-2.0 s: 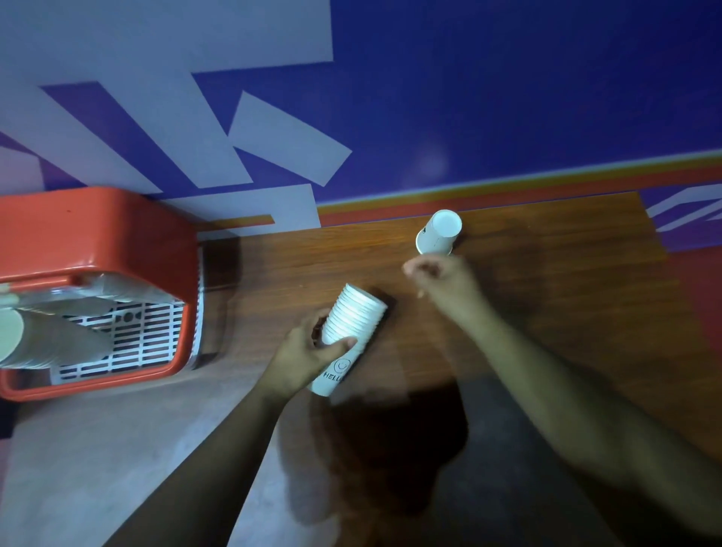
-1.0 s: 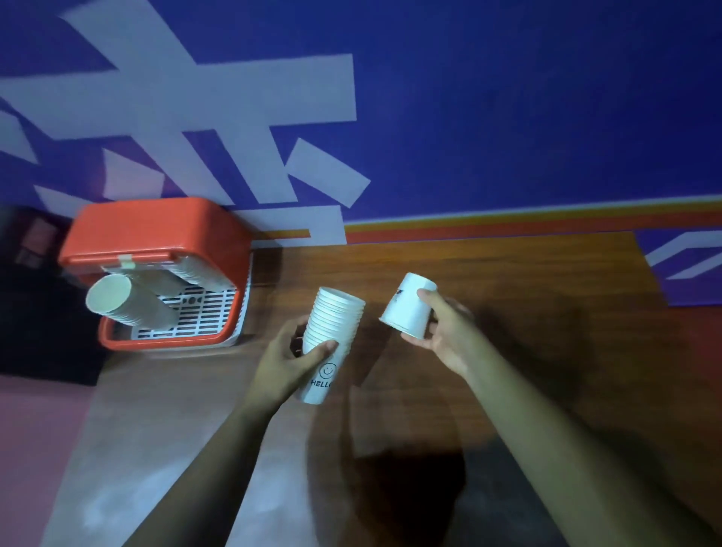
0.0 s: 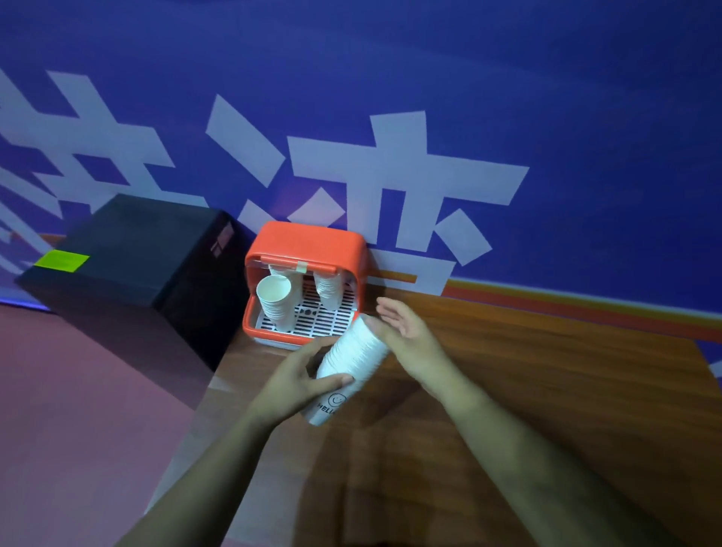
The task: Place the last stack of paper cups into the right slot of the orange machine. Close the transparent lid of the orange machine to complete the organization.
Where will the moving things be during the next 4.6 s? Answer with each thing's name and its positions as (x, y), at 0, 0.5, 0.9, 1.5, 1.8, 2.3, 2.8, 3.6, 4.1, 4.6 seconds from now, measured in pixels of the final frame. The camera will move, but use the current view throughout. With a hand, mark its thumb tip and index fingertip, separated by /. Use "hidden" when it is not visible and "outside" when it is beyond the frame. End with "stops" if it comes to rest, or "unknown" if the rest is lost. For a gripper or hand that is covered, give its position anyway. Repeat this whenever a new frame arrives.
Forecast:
stack of white paper cups: (346, 368) (289, 287) (299, 278) (305, 288) (310, 290) (309, 289) (304, 289) (289, 278) (271, 270) (271, 270)
transparent lid with orange handle: (302, 268) (302, 268) (302, 268) (302, 268) (302, 268) (302, 268) (302, 268) (302, 268) (302, 272) (300, 284)
left hand: (350, 380)/(345, 345) (311, 327)/(308, 298) (315, 320)/(314, 293) (314, 326)/(315, 302) (319, 328)/(317, 304) (312, 333)/(313, 314) (289, 314)/(267, 291) (284, 310)/(268, 285) (267, 308)/(251, 288) (262, 308)/(249, 294)
right hand: (363, 323)/(373, 303) (318, 321)/(325, 306) (321, 311)/(332, 293) (325, 318)/(328, 306) (328, 320)/(334, 310) (312, 321)/(336, 298) (309, 321)/(334, 300) (320, 306)/(339, 295) (306, 303)/(313, 266) (321, 316)/(316, 289)

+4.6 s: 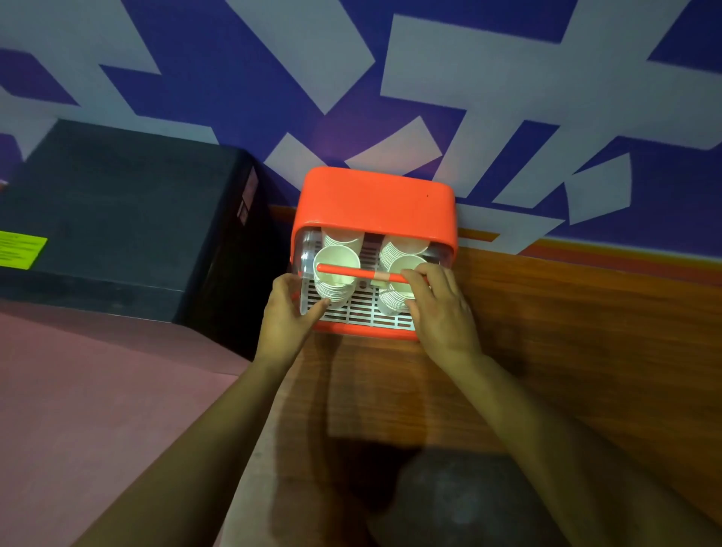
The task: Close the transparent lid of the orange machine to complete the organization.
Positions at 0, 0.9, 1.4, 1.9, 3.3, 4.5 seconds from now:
stack of white paper cups: (402, 285) (402, 285) (402, 285) (402, 285) (402, 285) (416, 278)
transparent lid with orange handle: (369, 259) (371, 271) (372, 273) (373, 274) (370, 283) (372, 272)
left hand: (328, 300)/(302, 277) (334, 306)/(324, 262) (329, 291)/(307, 248) (331, 291)/(308, 249) (330, 312)/(299, 269) (333, 288)/(306, 239)
right hand: (412, 308)/(406, 274) (407, 311)/(406, 297) (417, 292)/(432, 297) (415, 295)/(430, 294) (423, 309)/(420, 306) (388, 295)/(411, 292)

